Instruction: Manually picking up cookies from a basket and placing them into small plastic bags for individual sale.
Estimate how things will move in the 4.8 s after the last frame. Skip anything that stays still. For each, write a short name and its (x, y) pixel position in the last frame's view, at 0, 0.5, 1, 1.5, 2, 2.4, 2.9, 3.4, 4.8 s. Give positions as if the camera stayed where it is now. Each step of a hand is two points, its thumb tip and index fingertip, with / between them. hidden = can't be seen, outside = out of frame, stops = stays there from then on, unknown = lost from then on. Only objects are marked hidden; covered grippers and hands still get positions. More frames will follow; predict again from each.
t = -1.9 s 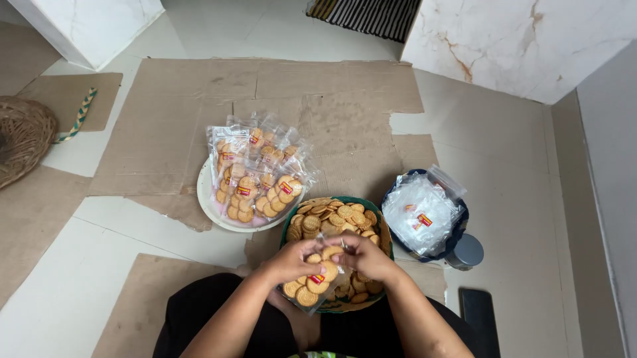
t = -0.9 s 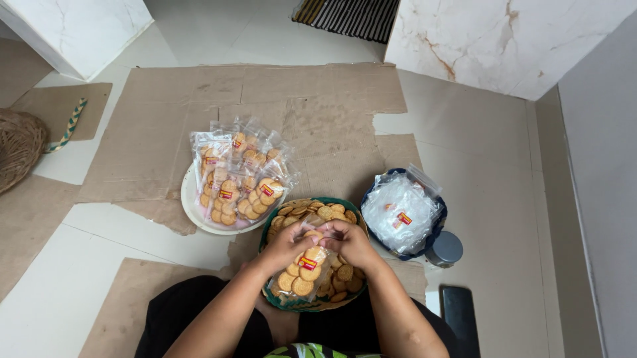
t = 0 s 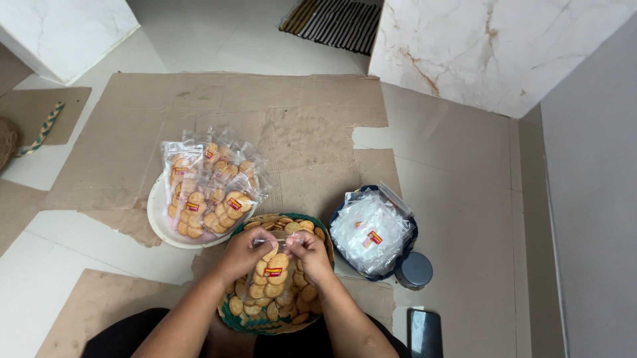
clear plastic bag full of cookies: (269, 274) (288, 283) (298, 287) (305, 283) (313, 292) (307, 285) (311, 289) (311, 294) (317, 289)
left hand: (273, 248)/(274, 242) (272, 255)/(269, 255) (277, 255)/(280, 256) (286, 243)/(285, 247) (297, 252)/(297, 255) (283, 237)/(287, 242) (284, 238)/(290, 248) (291, 245)/(292, 254) (294, 245)/(292, 251)
right hand: (287, 240)/(288, 239) (292, 246)/(293, 248) (292, 252)/(292, 248) (301, 243)/(302, 248) (297, 254)/(302, 253) (304, 242)/(302, 246) (297, 245)/(302, 248) (288, 249)/(295, 255) (306, 255)/(316, 262)

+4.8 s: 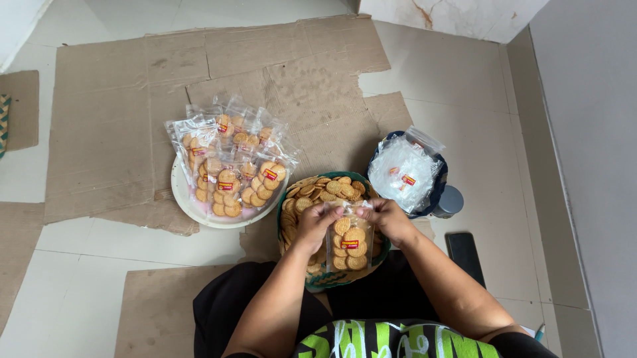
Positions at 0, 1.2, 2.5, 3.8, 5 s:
clear plastic bag full of cookies: (349, 240) (334, 166) (233, 164) stops
white plate of bagged cookies: (229, 175) (229, 175) (229, 175) (229, 175) (229, 139)
green woven basket of cookies: (333, 230) (333, 230) (333, 230) (333, 230) (338, 186)
left hand: (344, 207)/(340, 214) (341, 241)/(344, 237) (140, 227)/(78, 222) (186, 275)/(138, 253) (209, 188)/(179, 186)
right hand: (354, 213)/(363, 217) (334, 153)/(337, 150) (308, 173)/(320, 122) (317, 161)/(315, 139) (363, 267)/(359, 245)

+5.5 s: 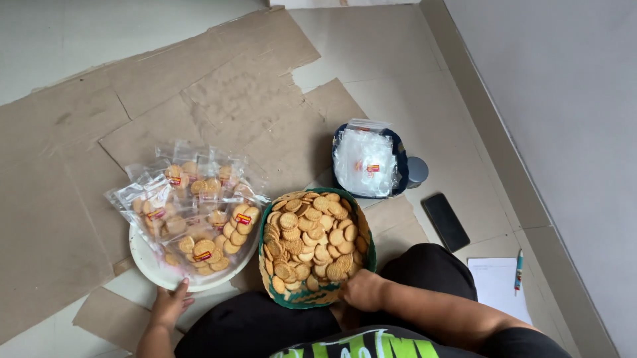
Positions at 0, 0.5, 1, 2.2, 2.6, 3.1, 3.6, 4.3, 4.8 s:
clear plastic bag with red label: hidden hidden (361, 165) (283, 289) (286, 297) (288, 260) (276, 252) (290, 263) (281, 260)
green woven basket of cookies: (316, 248) (300, 242) stops
round golden cookie: hidden hidden hidden hidden hidden hidden hidden (311, 213) (283, 261)
left hand: (185, 282)/(174, 281) (242, 317)/(245, 300) (329, 320)/(327, 303) (252, 254)/(289, 250) (283, 257)/(298, 262) (275, 245)/(293, 240) (251, 243)/(282, 237) (268, 247)/(297, 248) (258, 242)/(291, 247)
right hand: (350, 290)/(352, 290) (355, 182)/(377, 159) (381, 180)/(382, 175) (288, 255)/(282, 233) (298, 271)/(298, 262) (299, 245)/(305, 240) (325, 253)/(330, 243) (316, 214)/(323, 204) (304, 214)/(305, 216)

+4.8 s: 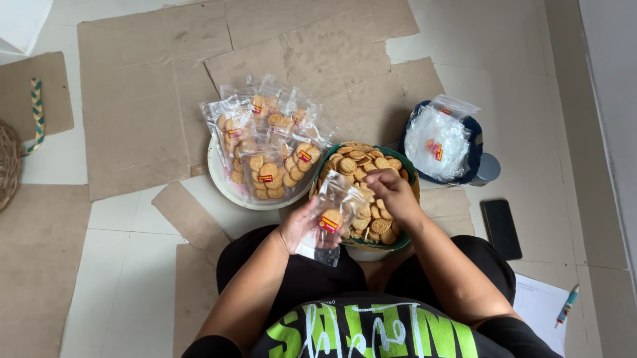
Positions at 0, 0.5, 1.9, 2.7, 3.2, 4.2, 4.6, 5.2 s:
clear plastic bag with red label: (330, 218) (327, 211) (338, 230) (341, 226) (339, 195) (343, 198) (342, 201) (347, 216)
round golden cookie: (331, 219) (327, 212) (337, 231) (339, 230) (331, 198) (330, 193) (331, 194) (334, 216)
round golden cookie: hidden hidden (369, 198) (366, 210) (360, 198) (349, 206) (342, 209) (349, 225)
left hand: (314, 192)/(342, 209) (308, 190)/(333, 205) (331, 224)/(345, 223) (322, 196)/(345, 211) (330, 212)/(327, 211) (328, 204)/(328, 208) (327, 205)/(325, 207) (323, 193)/(337, 198)
right hand: (366, 179)/(365, 182) (374, 228)/(385, 213) (368, 197)/(374, 189) (363, 217)/(359, 203) (363, 205)/(365, 187) (358, 218)/(356, 197) (360, 220)/(351, 200) (370, 218)/(362, 216)

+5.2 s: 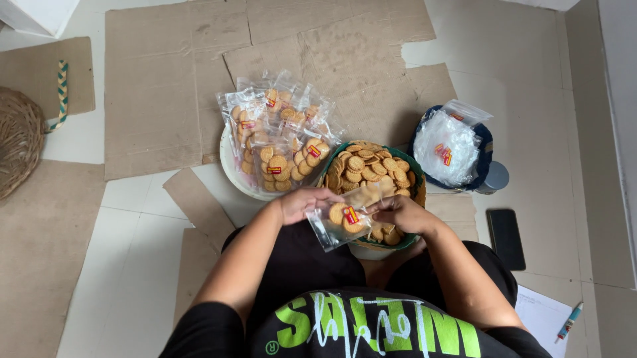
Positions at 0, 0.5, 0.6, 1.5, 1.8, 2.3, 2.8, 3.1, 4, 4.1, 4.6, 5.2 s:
clear plastic bag with red label: (351, 214) (353, 208) (352, 207) (337, 179) (336, 182) (336, 184) (338, 189) (341, 194) (344, 199) (345, 201) (345, 204) (340, 194)
round golden cookie: (338, 213) (328, 213) (327, 213) (306, 184) (305, 185) (305, 186) (307, 188) (311, 189) (313, 195) (315, 196) (315, 197) (310, 193)
round golden cookie: (353, 223) (343, 223) (341, 224) (313, 198) (310, 201) (309, 202) (312, 204) (315, 206) (317, 212) stops
round golden cookie: hidden hidden hidden hidden hidden hidden (390, 179) (381, 187) (344, 198) (338, 201) (335, 201) (328, 191)
left hand: (330, 189)/(342, 195) (349, 217)/(349, 211) (348, 220)/(346, 207) (309, 186)/(308, 184) (306, 187)/(304, 187) (312, 188)/(306, 186) (316, 191)/(311, 187) (320, 193)/(317, 187) (323, 199)/(325, 188) (326, 200)/(328, 189) (330, 208)/(330, 192) (327, 198)/(324, 196)
right hand: (375, 218)/(367, 215) (368, 197)/(369, 198) (370, 195)/(372, 196) (396, 170)/(394, 171) (382, 213)/(394, 195) (392, 197)/(394, 193) (398, 180)/(403, 175) (386, 188)/(391, 178) (361, 211)/(358, 200) (362, 214)/(354, 203) (362, 221)/(351, 206) (369, 202)/(366, 198)

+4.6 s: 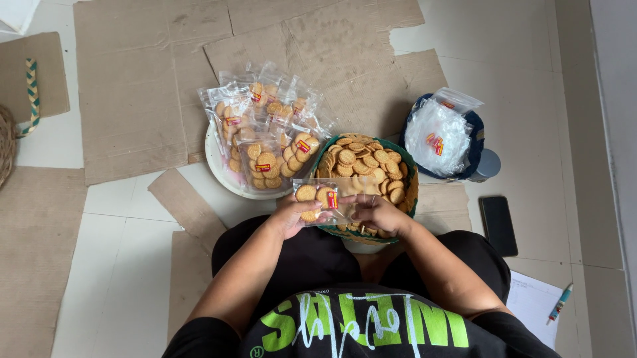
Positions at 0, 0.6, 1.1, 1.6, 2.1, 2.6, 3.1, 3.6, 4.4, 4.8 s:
clear plastic bag with red label: (336, 200) (331, 190) (320, 181) (322, 182) (323, 180) (322, 182) (323, 184) (325, 188) (333, 192) (334, 194)
round golden cookie: (306, 194) (301, 190) (289, 186) (290, 188) (291, 185) (291, 186) (292, 187) (295, 188) (301, 189) (302, 189)
round golden cookie: (311, 213) (309, 208) (299, 202) (300, 203) (302, 202) (300, 202) (300, 204) (302, 206) (308, 207) (308, 207)
round golden cookie: (326, 197) (319, 187) (306, 180) (307, 182) (308, 180) (308, 181) (309, 183) (312, 184) (319, 188) (320, 188)
round golden cookie: hidden hidden hidden hidden hidden (381, 182) (382, 173) (377, 170) (348, 195) (339, 199)
left hand: (322, 205)/(321, 188) (318, 195)/(315, 192) (306, 186)/(304, 185) (308, 188)/(307, 188) (308, 187)/(308, 187) (307, 187)/(307, 188) (308, 189)/(308, 190) (311, 191)/(309, 191) (318, 197)/(316, 193) (318, 196)/(317, 192)
right hand: (355, 217)/(343, 201) (361, 196)/(357, 193) (395, 195)/(398, 186) (385, 196)/(396, 188) (394, 199)/(397, 199) (385, 179)/(385, 183) (389, 170)/(387, 172) (384, 171)/(391, 165) (350, 203)/(350, 179) (350, 209)/(346, 188)

